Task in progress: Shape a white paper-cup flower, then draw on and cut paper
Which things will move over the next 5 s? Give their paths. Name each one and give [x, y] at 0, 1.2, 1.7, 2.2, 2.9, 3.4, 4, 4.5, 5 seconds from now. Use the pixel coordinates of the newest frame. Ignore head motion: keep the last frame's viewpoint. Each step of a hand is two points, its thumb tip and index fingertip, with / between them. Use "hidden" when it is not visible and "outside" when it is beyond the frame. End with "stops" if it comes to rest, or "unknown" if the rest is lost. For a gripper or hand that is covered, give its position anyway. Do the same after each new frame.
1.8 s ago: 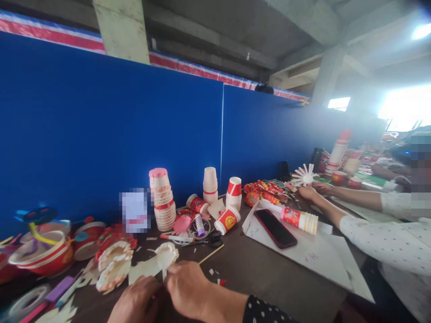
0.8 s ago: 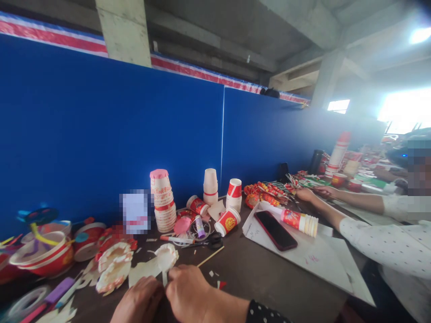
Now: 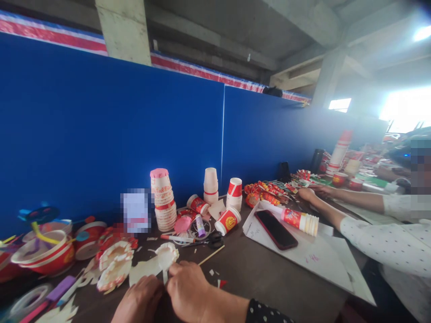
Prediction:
left hand: [160, 288]/[159, 300] [158, 290]/[164, 297] [160, 292]/[163, 293] [164, 290]/[164, 298] [160, 294]/[164, 295] [160, 293]/[164, 294] [158, 297]/[162, 296] [160, 292]/[162, 296] [161, 296]/[162, 292]
right hand: [171, 294]/[174, 293] [174, 278]/[171, 286] [178, 278]/[172, 287] [173, 285]/[169, 291] [173, 286]/[171, 291] [173, 284]/[170, 291] [172, 284]/[170, 291] [173, 281]/[169, 292] [175, 278]/[169, 287]

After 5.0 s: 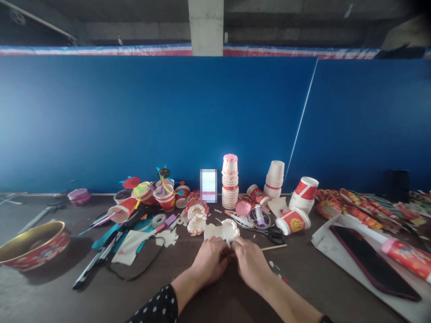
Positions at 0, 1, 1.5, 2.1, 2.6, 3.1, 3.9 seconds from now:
left hand: [226, 258]/[227, 255] [227, 253]/[227, 257] [226, 254]/[228, 256] [226, 252]/[227, 256] stops
right hand: [239, 250]/[232, 254] [239, 254]/[236, 262] [236, 253]/[234, 261] [236, 253]/[233, 258] [236, 251]/[232, 255] stops

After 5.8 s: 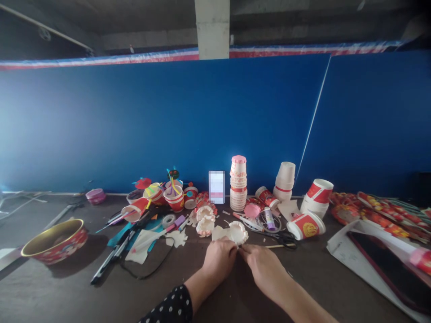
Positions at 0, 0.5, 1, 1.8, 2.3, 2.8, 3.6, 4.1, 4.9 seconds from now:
right hand: [248, 254]/[239, 255] [249, 254]/[238, 252] [248, 253]/[242, 259] [250, 255]/[241, 253] [249, 255]/[241, 253] [249, 257]/[239, 249] [246, 257]/[238, 248] [247, 257]/[238, 250] [244, 242]/[240, 249]

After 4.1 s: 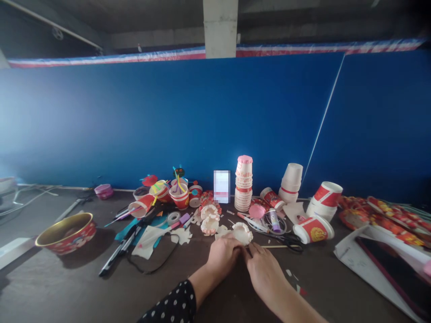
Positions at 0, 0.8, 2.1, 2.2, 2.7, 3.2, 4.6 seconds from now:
right hand: [252, 258]/[242, 250] [249, 243]/[244, 249] [261, 255]/[251, 255] [260, 254]/[251, 255] [259, 252]/[250, 253] [259, 244]/[255, 251] [248, 244]/[245, 252]

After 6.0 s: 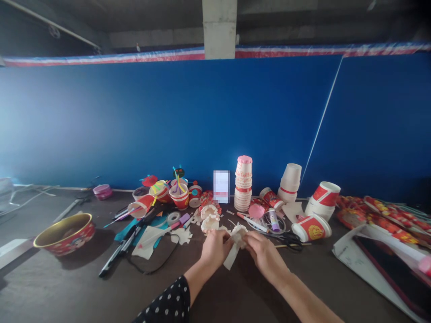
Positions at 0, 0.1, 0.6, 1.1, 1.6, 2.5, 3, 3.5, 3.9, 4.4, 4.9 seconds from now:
left hand: [232, 239]/[230, 244] [230, 235]/[229, 239] [244, 237]/[238, 240] [236, 236]/[233, 223] [234, 235]/[236, 229] [237, 238]/[242, 229] [238, 232]/[232, 229] [238, 240]/[233, 247] [242, 243]/[236, 238] [240, 239]/[239, 243] [242, 239]/[242, 243]
right hand: [246, 241]/[240, 243] [251, 237]/[244, 234] [247, 236]/[244, 234] [247, 242]/[247, 245] [247, 245]/[245, 249] [245, 248]/[247, 254] [251, 239]/[252, 243] [250, 239]/[250, 240] [249, 238]/[249, 241] [245, 242]/[243, 241] [246, 239]/[243, 245]

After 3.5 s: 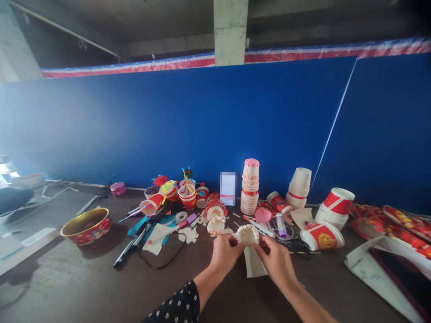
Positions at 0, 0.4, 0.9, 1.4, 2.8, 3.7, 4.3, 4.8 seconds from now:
white paper-cup flower: [249, 239] [248, 238] [244, 237] [247, 238] [249, 239] [244, 241] [240, 247] [231, 231]
left hand: [243, 243]/[238, 250] [248, 246]/[241, 240] [245, 242]/[244, 246] [248, 242]/[248, 246] [253, 242]/[251, 245] [245, 241]/[245, 242] [244, 249]/[244, 244] [236, 234]/[234, 229]
right hand: [256, 243]/[255, 244] [255, 242]/[255, 244] [251, 245]/[248, 244] [251, 243]/[249, 249] [254, 240]/[250, 245] [251, 248]/[249, 250] [259, 242]/[257, 241] [305, 247]/[295, 245]

